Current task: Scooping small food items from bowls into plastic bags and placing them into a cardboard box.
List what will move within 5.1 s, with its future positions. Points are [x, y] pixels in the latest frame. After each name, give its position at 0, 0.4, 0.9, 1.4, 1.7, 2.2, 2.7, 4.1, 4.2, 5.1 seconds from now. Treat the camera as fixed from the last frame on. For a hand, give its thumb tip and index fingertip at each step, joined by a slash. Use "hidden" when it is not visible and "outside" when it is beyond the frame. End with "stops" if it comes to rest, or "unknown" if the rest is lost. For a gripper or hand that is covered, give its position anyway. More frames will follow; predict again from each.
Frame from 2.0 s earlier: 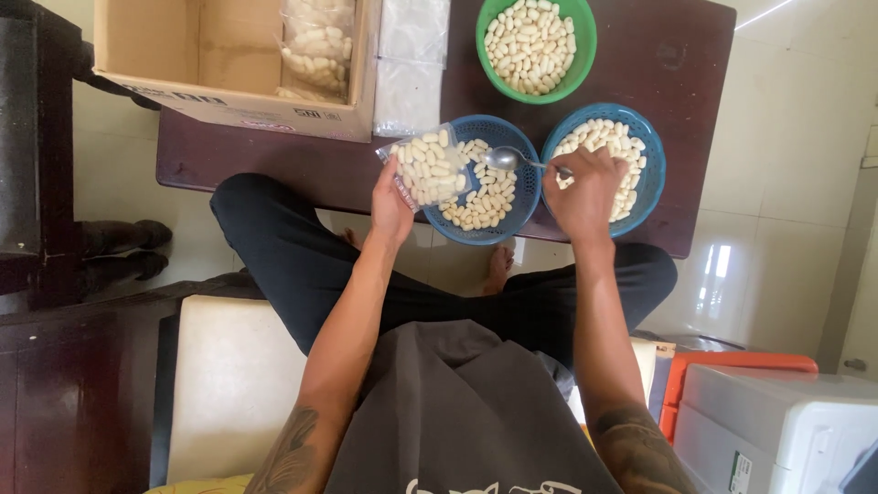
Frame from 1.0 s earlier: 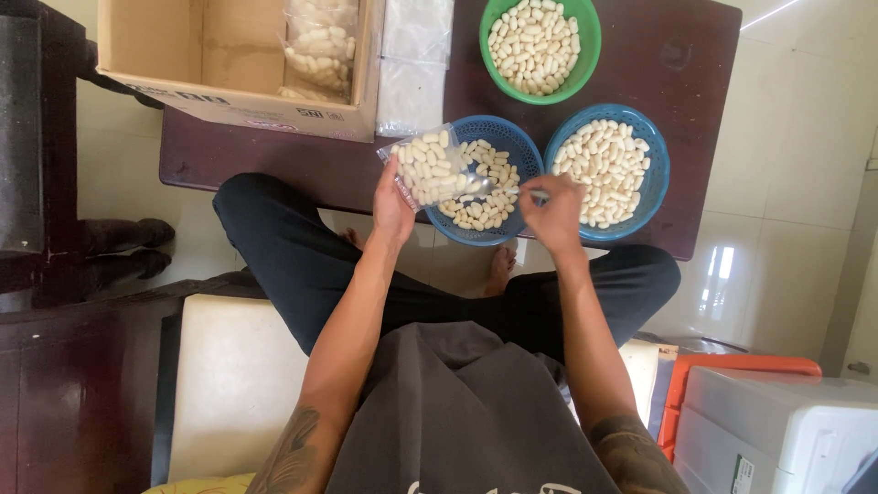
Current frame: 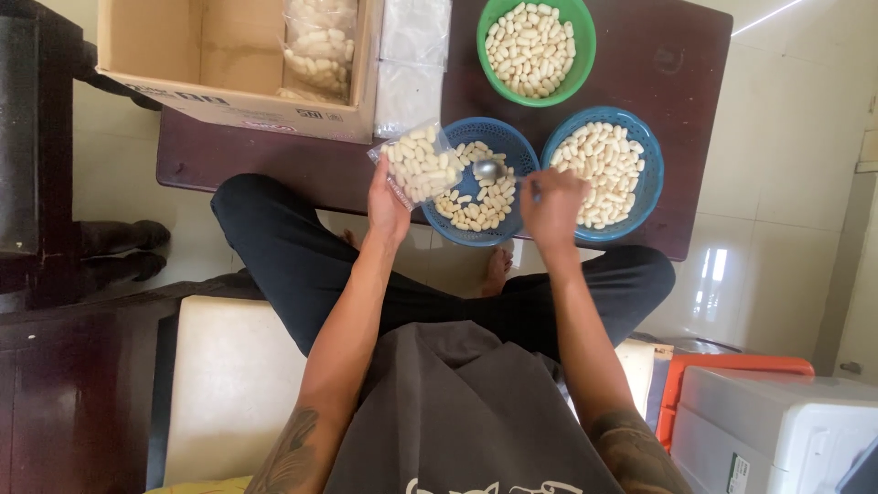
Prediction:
clear plastic bag of white food pieces: [420, 163] [419, 164] [422, 166] [419, 166] [419, 166] [434, 171] [436, 171] [395, 183] [382, 187] [272, 60]
metal spoon: [506, 176] [474, 200] [490, 192] [492, 197] [493, 192] [511, 169] [510, 169] hidden hidden hidden
left hand: [383, 151]/[400, 142] [383, 152]/[400, 143] [386, 151]/[400, 143] [386, 152]/[397, 142] [386, 152]/[397, 142] [402, 153]/[414, 144] [403, 156]/[414, 146] [353, 164]/[389, 147] [326, 167]/[368, 148] [252, 66]/[248, 51]
right hand: [527, 184]/[526, 184] [488, 202]/[488, 201] [506, 197]/[507, 197] [511, 195]/[511, 194] [514, 195]/[514, 194] [532, 178]/[532, 180] [525, 174]/[522, 175] [426, 206]/[425, 193] [415, 205]/[413, 198] [309, 65]/[307, 66]

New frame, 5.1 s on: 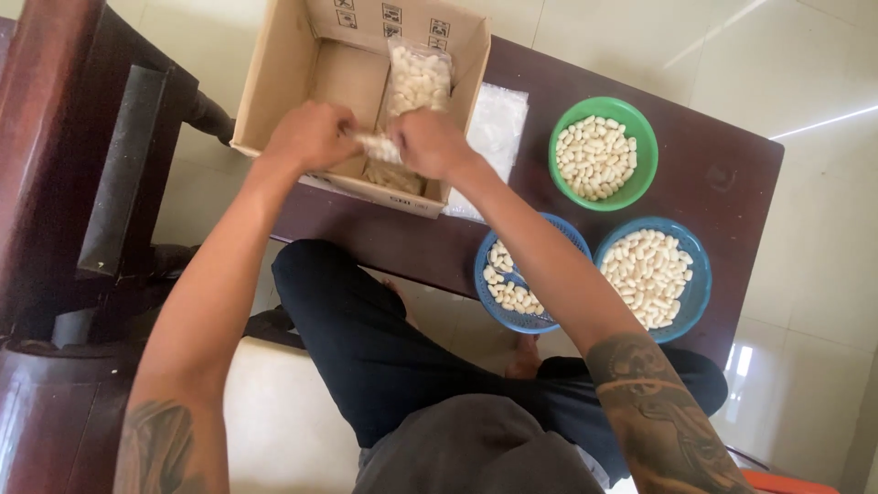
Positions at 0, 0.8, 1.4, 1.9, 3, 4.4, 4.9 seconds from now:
clear plastic bag of white food pieces: [377, 145] [375, 163] [368, 165] [364, 156] [425, 173] stops
left hand: [359, 148]/[356, 134] [358, 152]/[353, 152] [353, 150]/[349, 144] [346, 133]/[350, 153] [457, 187]/[455, 154] [523, 293]/[521, 294] [534, 328]/[533, 327]
right hand: [406, 151]/[404, 152] [413, 147]/[412, 157] [416, 154]/[413, 163] [417, 146]/[412, 153] [479, 213]/[490, 185] [558, 359]/[569, 337] [552, 316]/[550, 314]

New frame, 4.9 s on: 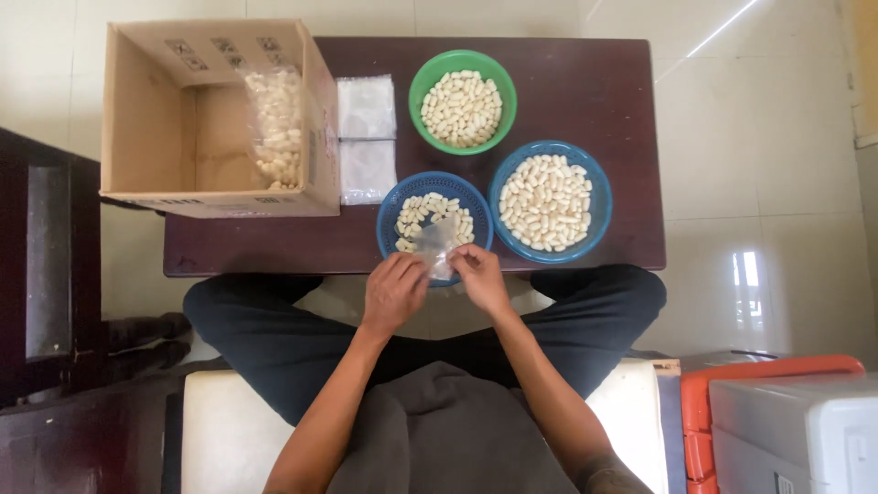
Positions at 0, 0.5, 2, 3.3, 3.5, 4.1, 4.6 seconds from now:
clear plastic bag: [435, 246] [430, 234] [401, 262] [411, 257] [406, 263] [384, 247] [388, 246]
metal spoon: hidden hidden [428, 237] [428, 237] [428, 237] [444, 239] [446, 246]
left hand: [429, 273]/[427, 272] [413, 254]/[410, 270] [379, 256]/[383, 231] [337, 263]/[379, 232] [367, 252]/[385, 240] [364, 238]/[365, 239] [365, 240]/[367, 240]
right hand: [450, 259]/[447, 257] [441, 261]/[438, 264] [435, 269]/[444, 260] [429, 277]/[429, 283] [426, 271]/[418, 274] [453, 254]/[458, 253] [455, 250]/[457, 245]

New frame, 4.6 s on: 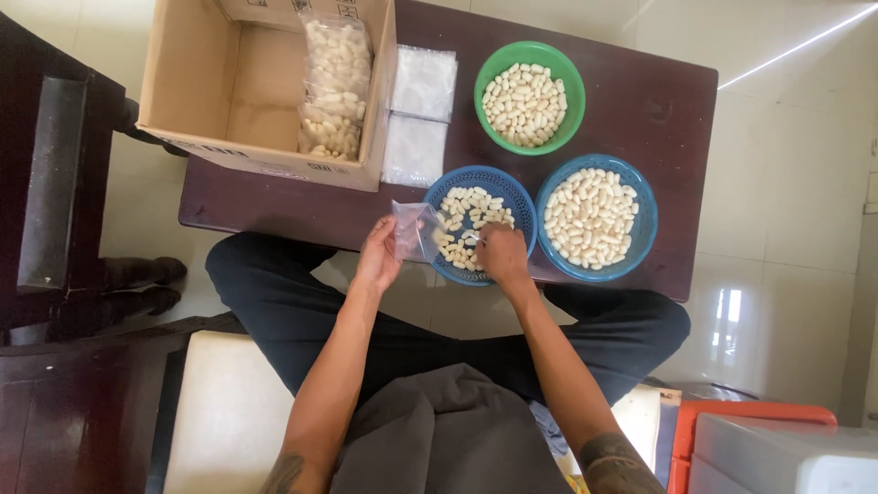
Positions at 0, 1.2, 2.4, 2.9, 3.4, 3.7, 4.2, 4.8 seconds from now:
clear plastic bag: [416, 231] [412, 221] [421, 232] [416, 226] [415, 220] [435, 231] [428, 235] [409, 227]
metal spoon: [475, 240] [491, 220] [467, 224] [492, 224] [477, 232] [463, 237] [460, 258] [500, 220]
right hand: [480, 244]/[482, 240] [505, 227]/[503, 223] [475, 238]/[473, 238] [504, 236]/[501, 231] [489, 249]/[486, 245] [481, 252]/[474, 247] [474, 267]/[469, 269] [522, 236]/[512, 231]

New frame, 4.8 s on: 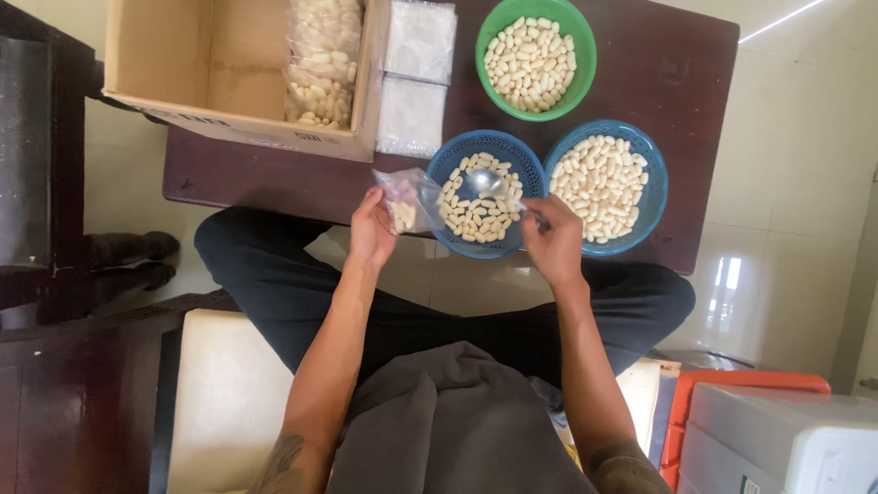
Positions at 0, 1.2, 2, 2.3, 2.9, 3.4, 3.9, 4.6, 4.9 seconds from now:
clear plastic bag: [409, 200] [423, 198] [434, 205] [434, 205] [421, 197] [414, 193] [423, 195] [428, 201] [419, 202]
metal spoon: [506, 195] [494, 199] [465, 207] [463, 204] [489, 186] [477, 205] [495, 185] [466, 204] [454, 198]
left hand: [381, 191]/[382, 196] [393, 190]/[402, 186] [407, 194]/[412, 192] [405, 194]/[412, 190] [394, 186]/[413, 187] [369, 185]/[399, 182] [391, 181]/[412, 178] [395, 187]/[412, 187] [392, 190]/[399, 188]
right hand: [529, 210]/[519, 206] [519, 210]/[518, 206] [490, 225]/[477, 217] [489, 224]/[475, 214] [507, 206]/[500, 196] [498, 215]/[491, 207] [519, 202]/[515, 193] [483, 218]/[479, 215] [479, 218]/[471, 215]

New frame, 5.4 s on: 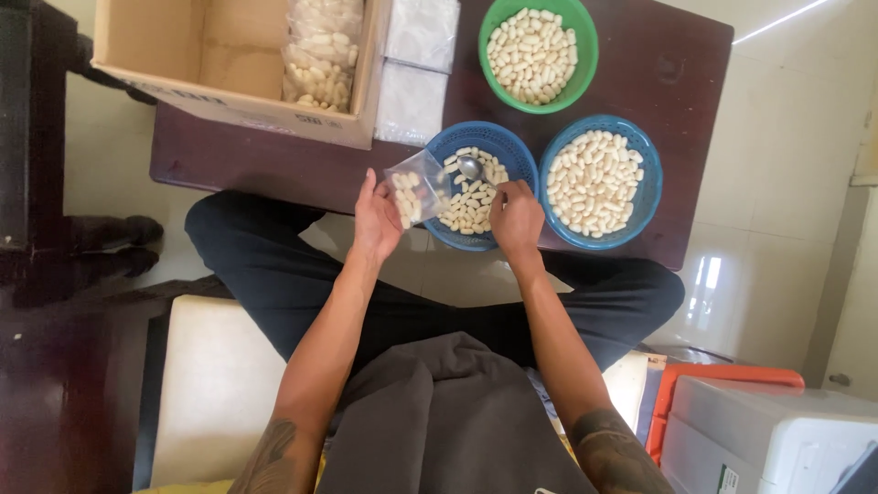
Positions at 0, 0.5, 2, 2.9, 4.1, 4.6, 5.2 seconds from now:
metal spoon: [481, 178] [473, 203] [513, 178] [485, 193] [471, 211] [480, 207] [487, 191]
left hand: [370, 166]/[401, 175] [373, 171]/[409, 180] [396, 181]/[396, 178] [355, 173]/[390, 177] [368, 175]/[396, 175] [360, 174]/[392, 171] [345, 174]/[386, 169]
right hand: [502, 193]/[499, 191] [487, 211]/[484, 209] [534, 192]/[528, 189] [504, 206]/[498, 199] [495, 214]/[487, 208] [500, 211]/[495, 209] [511, 202]/[503, 199]

